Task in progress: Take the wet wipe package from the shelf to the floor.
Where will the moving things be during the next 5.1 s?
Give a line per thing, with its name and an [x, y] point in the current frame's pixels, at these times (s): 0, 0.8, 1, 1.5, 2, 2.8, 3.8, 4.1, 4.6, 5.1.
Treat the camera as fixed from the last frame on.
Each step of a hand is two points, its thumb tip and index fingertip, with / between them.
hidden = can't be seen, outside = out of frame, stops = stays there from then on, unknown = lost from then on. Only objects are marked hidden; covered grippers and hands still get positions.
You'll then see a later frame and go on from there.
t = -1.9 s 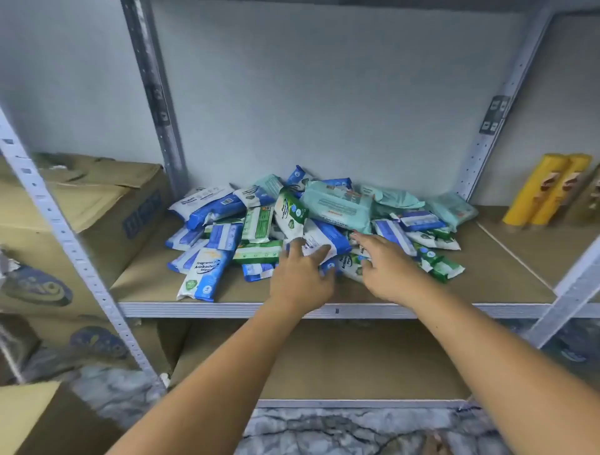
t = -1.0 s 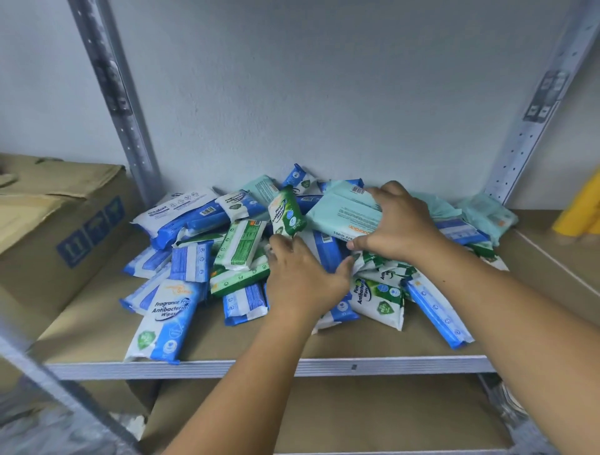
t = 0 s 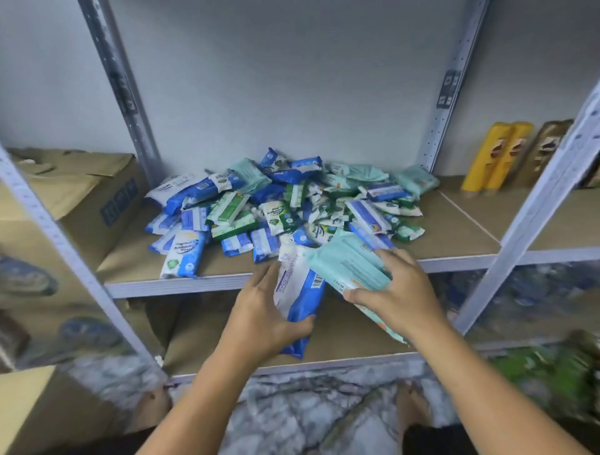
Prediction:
large blue and white wipe pack: [299, 293] [264, 429] [263, 437] [256, 452] stops
large teal wipe pack: [358, 277] [311, 427] [308, 435] [319, 446] stops
small blue wipe pack: [265, 243] [265, 243] [265, 243] [265, 243] [265, 243] [262, 245] [260, 365] [266, 411] [264, 432] [260, 442]
small blue and white wipe pack: hidden [296, 238] [296, 238] [296, 238] [296, 238] [298, 238] [319, 366] [314, 405] [312, 429] [321, 440]
left hand: [312, 321]/[283, 266] outside/[256, 412] outside/[256, 429] [276, 403]/[261, 373] [258, 272]/[263, 265] [267, 253]/[249, 244] [264, 385]/[252, 363] [267, 430]/[252, 410] [269, 448]/[252, 429] [282, 343]/[273, 322]
right hand: [343, 295]/[364, 259] [304, 447]/[327, 420] outside/[326, 416] [295, 381]/[306, 369] [301, 258]/[298, 249] [288, 248]/[309, 235] [320, 383]/[328, 378] [310, 419]/[322, 413] [307, 441]/[323, 424] [319, 352]/[316, 345]

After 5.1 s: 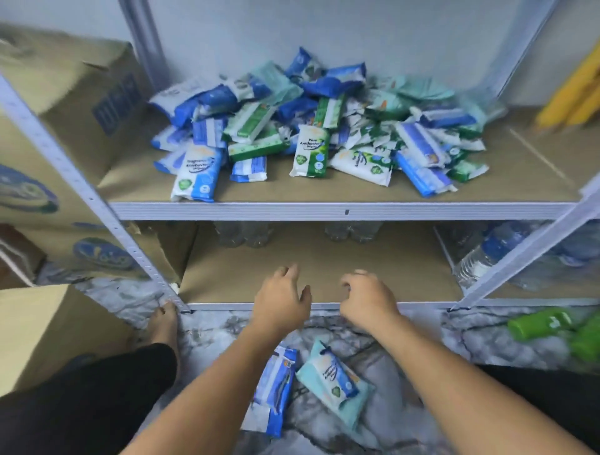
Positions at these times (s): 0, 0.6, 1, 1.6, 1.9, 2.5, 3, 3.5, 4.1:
green and white pine wipe pack: [310, 151] [310, 151] [312, 152] [304, 165] [303, 258] [297, 342] [303, 335] stops
green and white pine wipe pack: [363, 165] [363, 165] [355, 165] [358, 169] [375, 233] [358, 338] [351, 356] [358, 358] [358, 358]
left hand: [307, 286]/[297, 263] [301, 199]/[297, 185] [327, 167]/[292, 171] [307, 184]/[282, 190] [300, 276]/[282, 264] [294, 352]/[282, 345] [299, 343]/[289, 326] [334, 272]/[335, 256] [419, 201]/[421, 182]
right hand: [347, 298]/[342, 290] [367, 185]/[369, 162] [355, 169]/[371, 157] [355, 175]/[373, 158] [375, 245]/[390, 240] [367, 347]/[371, 340] [351, 354]/[363, 346] [380, 265]/[370, 256] [452, 189]/[434, 149]

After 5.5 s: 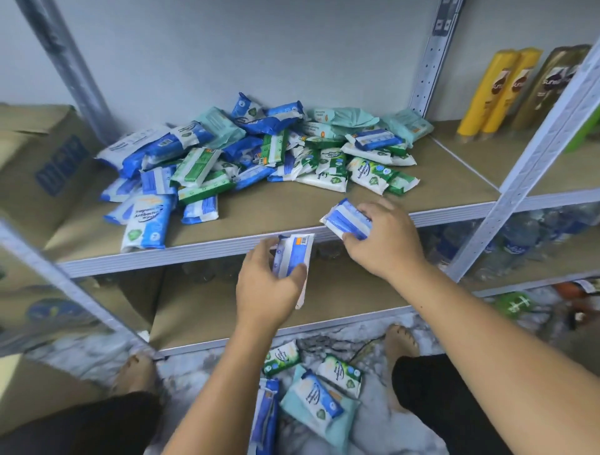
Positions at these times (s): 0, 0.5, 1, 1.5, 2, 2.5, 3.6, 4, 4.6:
small blue wipe pack: [292, 265] [278, 377] [282, 386] [279, 400] stops
small blue wipe pack: [348, 221] [329, 366] [331, 376] [331, 388] stops
blue and white antibacterial wipe pack: [147, 222] [147, 222] [147, 222] [147, 222] [147, 222] [150, 212] [253, 385] outside outside
small blue wipe pack: [200, 209] [200, 209] [200, 209] [200, 209] [200, 209] [221, 213] [300, 381] [298, 448] [311, 453]
left hand: [302, 264]/[284, 239] [285, 387]/[271, 359] [292, 396]/[275, 370] [268, 350]/[257, 343] [150, 237]/[139, 227] [161, 217]/[134, 223] [265, 402]/[238, 378] outside/[252, 448] [270, 433]/[245, 433]
right hand: [348, 233]/[359, 213] [335, 373]/[341, 361] [333, 389]/[340, 370] [300, 329]/[294, 322] [220, 231]/[211, 210] [201, 216]/[225, 207] [303, 399]/[311, 395] outside/[308, 445] [315, 416]/[311, 413]

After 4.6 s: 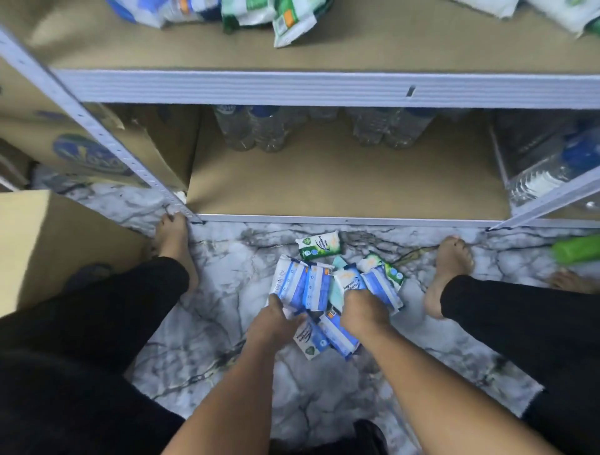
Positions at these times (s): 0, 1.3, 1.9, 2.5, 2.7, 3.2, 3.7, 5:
small green wipe pack: hidden outside [270, 20] [310, 230] [302, 244] [311, 236] hidden [317, 233]
small green wipe pack: hidden outside [370, 34] [356, 211] [358, 243] [342, 245] [349, 249] [349, 249]
left hand: [307, 313]/[282, 306] outside [279, 59]/[243, 4] [311, 251]/[306, 207] [300, 260]/[289, 236] [296, 249]/[300, 230] [319, 231]/[321, 207] [493, 4]/[457, 27]
right hand: [355, 309]/[351, 305] [303, 24]/[335, 40] [368, 62]/[390, 42] [361, 232]/[370, 212] [365, 256]/[370, 238] [354, 262]/[350, 239] [365, 232]/[359, 213] [517, 22]/[552, 17]

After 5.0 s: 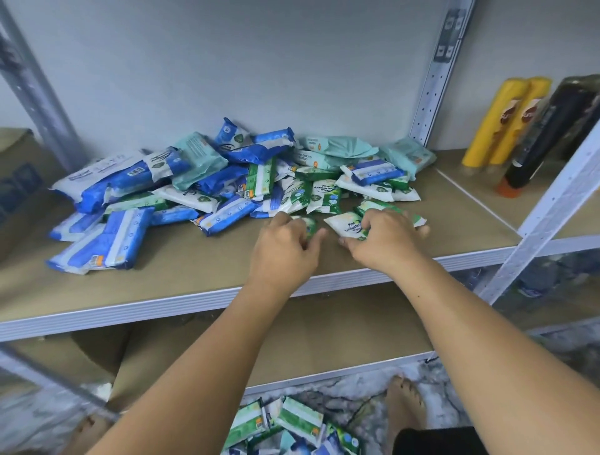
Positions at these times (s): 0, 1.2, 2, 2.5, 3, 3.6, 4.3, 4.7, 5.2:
green and white pine wipe pack: [304, 225] [293, 403] [296, 411] [287, 421] stops
green and white pine wipe pack: [348, 225] [342, 403] [343, 422] [343, 434] stops
green and white pine wipe pack: [295, 195] [295, 195] [295, 195] [295, 195] [303, 192] [301, 219] [263, 386] outside outside
small green wipe pack: [394, 212] [394, 212] [394, 212] [394, 212] [377, 210] [371, 229] [318, 336] [312, 444] outside
left hand: [318, 234]/[299, 249] [292, 420]/[283, 396] [294, 416]/[286, 386] [318, 321]/[339, 300] [315, 204]/[293, 181] [306, 238]/[284, 218] [270, 419]/[256, 363] outside outside
right hand: [341, 237]/[363, 230] [352, 415]/[358, 400] unknown

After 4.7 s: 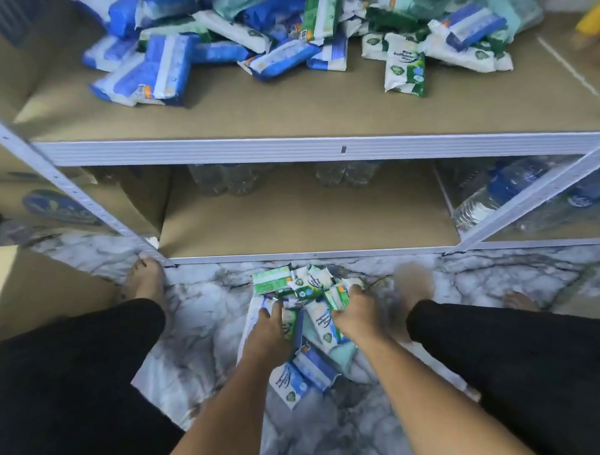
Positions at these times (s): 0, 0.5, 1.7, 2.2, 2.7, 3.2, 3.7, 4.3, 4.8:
small green wipe pack: [341, 296] [327, 317] hidden hidden [326, 331] [326, 331] [326, 331] [326, 331] hidden
small blue wipe pack: [120, 81] [120, 81] [120, 81] [122, 72] [108, 138] [224, 291] [242, 311] [150, 374] [150, 374]
small blue wipe pack: [166, 68] [166, 68] [166, 68] [191, 87] [238, 147] [302, 292] [303, 320] [298, 337] hidden
left hand: [303, 337]/[282, 306] [304, 332]/[287, 302] [107, 112]/[89, 70] [147, 103]/[114, 100] [145, 165]/[125, 122] [240, 298]/[237, 260] [252, 336]/[243, 309] [239, 280]/[227, 259] [170, 138]/[182, 99]
right hand: [335, 310]/[350, 293] [324, 325]/[336, 310] [184, 107]/[171, 58] [172, 95]/[204, 98] [243, 171]/[256, 139] [298, 302]/[309, 284] [307, 337]/[308, 317] [282, 273]/[278, 254] [270, 113]/[266, 86]

